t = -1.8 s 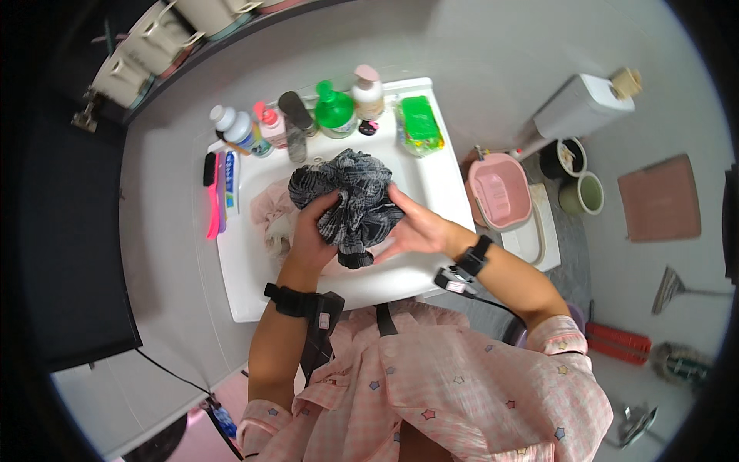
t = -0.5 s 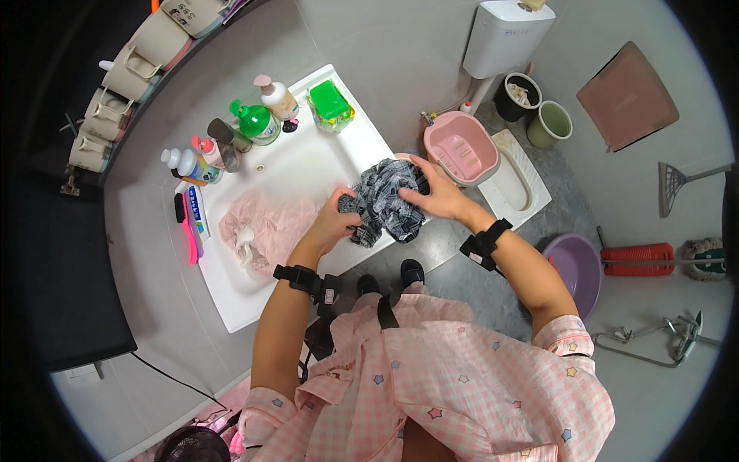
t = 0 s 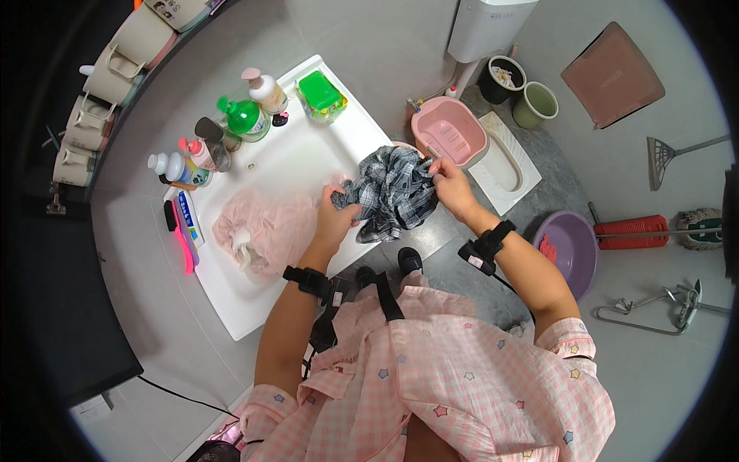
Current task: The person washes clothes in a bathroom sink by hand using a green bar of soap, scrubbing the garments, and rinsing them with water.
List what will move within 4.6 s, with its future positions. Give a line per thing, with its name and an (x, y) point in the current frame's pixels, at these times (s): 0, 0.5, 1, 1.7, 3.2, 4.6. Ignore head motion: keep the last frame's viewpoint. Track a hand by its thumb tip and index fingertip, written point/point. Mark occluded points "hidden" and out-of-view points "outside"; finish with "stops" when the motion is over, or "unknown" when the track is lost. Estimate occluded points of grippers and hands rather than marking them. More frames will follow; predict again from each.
black and gray plaid garment: (393, 192) (389, 191) (395, 150) (319, 173) (360, 148) (359, 172)
left hand: (359, 206)/(347, 193) (357, 208)/(352, 192) (374, 207)/(364, 197) (312, 182)/(289, 163) (297, 133)/(293, 148) (281, 212)/(271, 212)
right hand: (430, 175)/(431, 169) (414, 190)/(415, 174) (414, 102)/(411, 89) (321, 175)/(328, 158) (363, 115)/(357, 117) (311, 174)/(302, 179)

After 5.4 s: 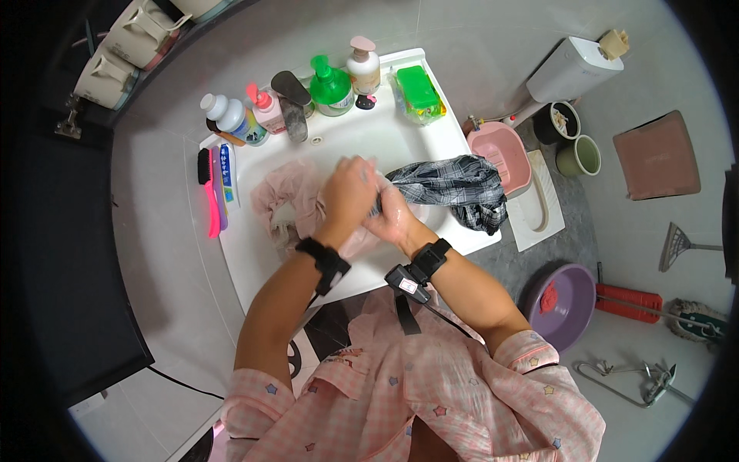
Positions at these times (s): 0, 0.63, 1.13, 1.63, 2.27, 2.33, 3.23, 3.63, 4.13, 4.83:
black and gray plaid garment: (448, 185) (459, 186) (457, 188) (464, 187) (460, 187) (459, 188) (454, 207) (449, 200) (444, 197) (448, 192)
left hand: (373, 165)/(364, 171) (369, 214)/(367, 194) (413, 204)/(410, 192) (410, 192)/(402, 180) (398, 205)/(395, 185) (397, 210)/(395, 191) (395, 175)/(384, 184) (389, 171)/(375, 177) (369, 182)/(362, 179) (393, 197)/(386, 184)
right hand: (373, 170)/(354, 173) (409, 166)/(388, 176) (397, 183)/(388, 179) (406, 177)/(390, 172) (440, 174)/(386, 192) (434, 174)/(387, 189) (393, 179)/(377, 180) (400, 169)/(381, 172) (401, 175)/(380, 173) (413, 167)/(376, 180)

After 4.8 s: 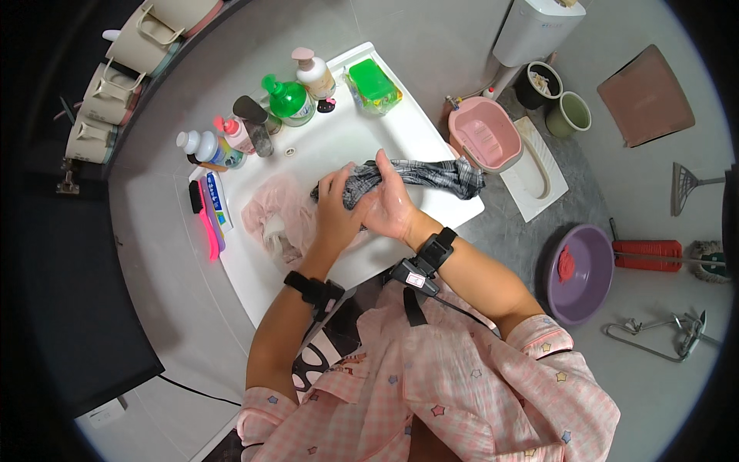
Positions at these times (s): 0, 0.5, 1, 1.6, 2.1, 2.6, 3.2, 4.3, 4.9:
black and gray plaid garment: (412, 173) (391, 172) (414, 168) (413, 164) (401, 166) (396, 172) (345, 180) (327, 200) (337, 200)
left hand: (360, 190)/(351, 179) (324, 202)/(319, 192) (367, 186)/(358, 179) (370, 176)/(359, 158) (364, 189)/(354, 185) (364, 164)/(360, 171) (301, 185)/(341, 186) (331, 173)/(331, 183) (342, 194)/(318, 156)
right hand: (372, 157)/(340, 177) (382, 159)/(373, 161) (373, 169)/(356, 167) (393, 147)/(360, 163) (403, 145)/(393, 147) (365, 163)/(347, 167) (333, 205)/(349, 217) (329, 176)/(321, 190) (304, 191)/(305, 171)

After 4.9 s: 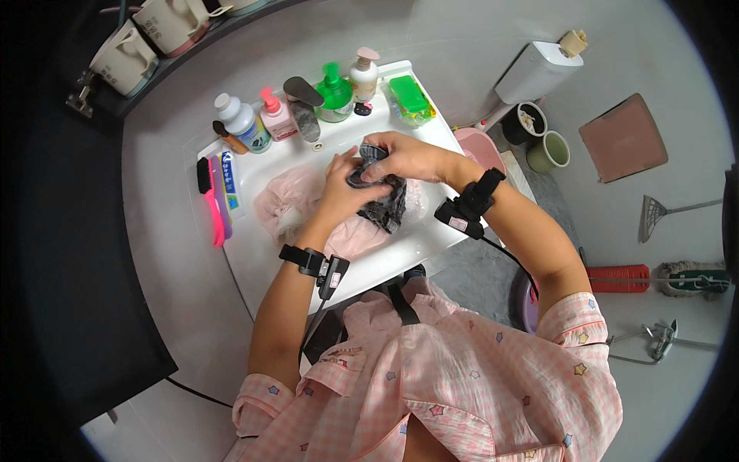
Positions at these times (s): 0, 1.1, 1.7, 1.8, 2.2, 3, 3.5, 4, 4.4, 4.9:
black and gray plaid garment: (381, 194) (368, 185) (369, 181) (365, 181) (354, 187) (343, 181) (359, 182) (360, 183) (359, 190) (344, 196)
left hand: (380, 191)/(359, 153) (337, 170)/(317, 173) (362, 222)/(347, 219) (353, 227)/(343, 226) (332, 205)/(322, 185) (371, 206)/(363, 195) (355, 183)/(341, 193) (366, 193)/(364, 184) (363, 206)/(353, 200) (353, 230)/(355, 212)
right hand: (365, 178)/(358, 161) (379, 159)/(369, 153) (383, 198)/(381, 196) (381, 202)/(382, 199) (370, 189)/(353, 168) (381, 208)/(376, 198) (380, 219)/(374, 211) (378, 220)/(377, 214) (375, 181)/(372, 175) (367, 178)/(368, 176)

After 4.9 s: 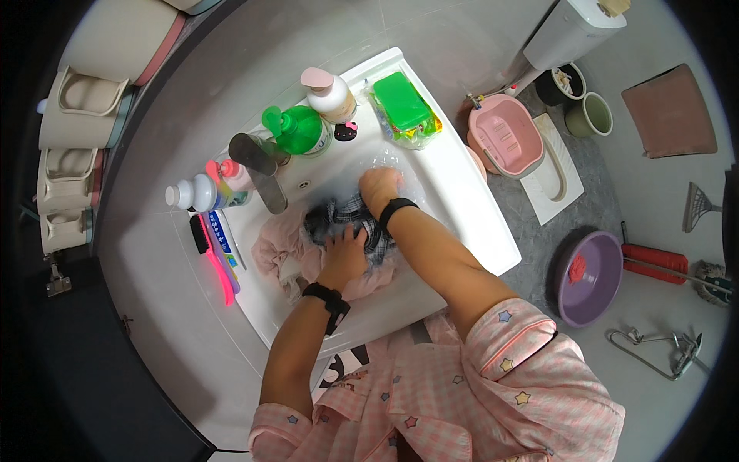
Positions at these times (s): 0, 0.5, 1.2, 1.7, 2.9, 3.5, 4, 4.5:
black and gray plaid garment: (349, 222) (396, 212) (390, 220) (372, 229) (381, 217) (359, 224) (366, 224) (371, 206)
left hand: (363, 259)/(363, 238) (396, 237)/(407, 222) (385, 258)/(391, 252) (341, 217)/(337, 214) (357, 240)/(358, 225) (360, 217)/(340, 201) (342, 237)/(335, 228) (370, 232)/(372, 228)
right hand: (373, 197)/(374, 192) (454, 191)/(440, 189) (441, 273)/(438, 258) (396, 204)/(383, 175) (382, 226)/(364, 204) (325, 201)/(329, 199) (388, 194)/(382, 184) (395, 208)/(384, 203)

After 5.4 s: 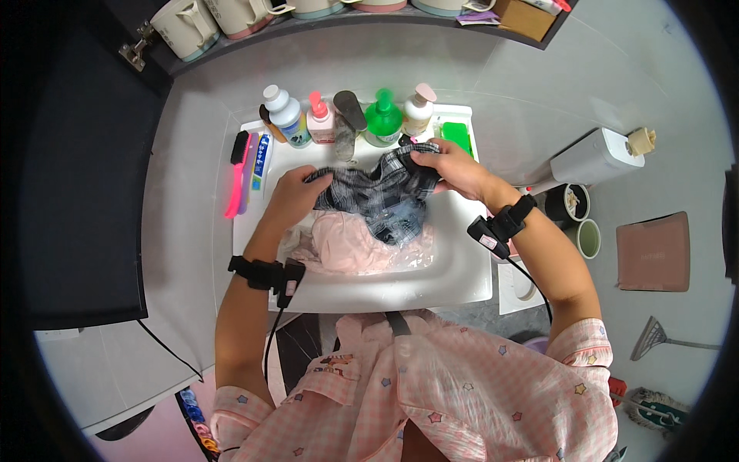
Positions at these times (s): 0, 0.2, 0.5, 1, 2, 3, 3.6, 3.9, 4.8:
black and gray plaid garment: (383, 194) (382, 159) (411, 178) (391, 206) (390, 176) (398, 194) (410, 179) (387, 204) (380, 202)
left hand: (329, 182)/(325, 188) (347, 109)/(336, 117) (418, 144)/(398, 125) (390, 243)/(393, 218) (385, 232)/(363, 181) (362, 166)/(355, 153) (377, 142)/(402, 119) (369, 214)/(370, 194) (374, 213)/(367, 198)
right hand: (418, 153)/(414, 149) (401, 105)/(394, 110) (422, 113)/(402, 132) (408, 217)/(400, 199) (407, 160)/(397, 148) (426, 190)/(420, 181) (416, 187)/(409, 154) (394, 225)/(387, 201) (390, 216)/(386, 195)

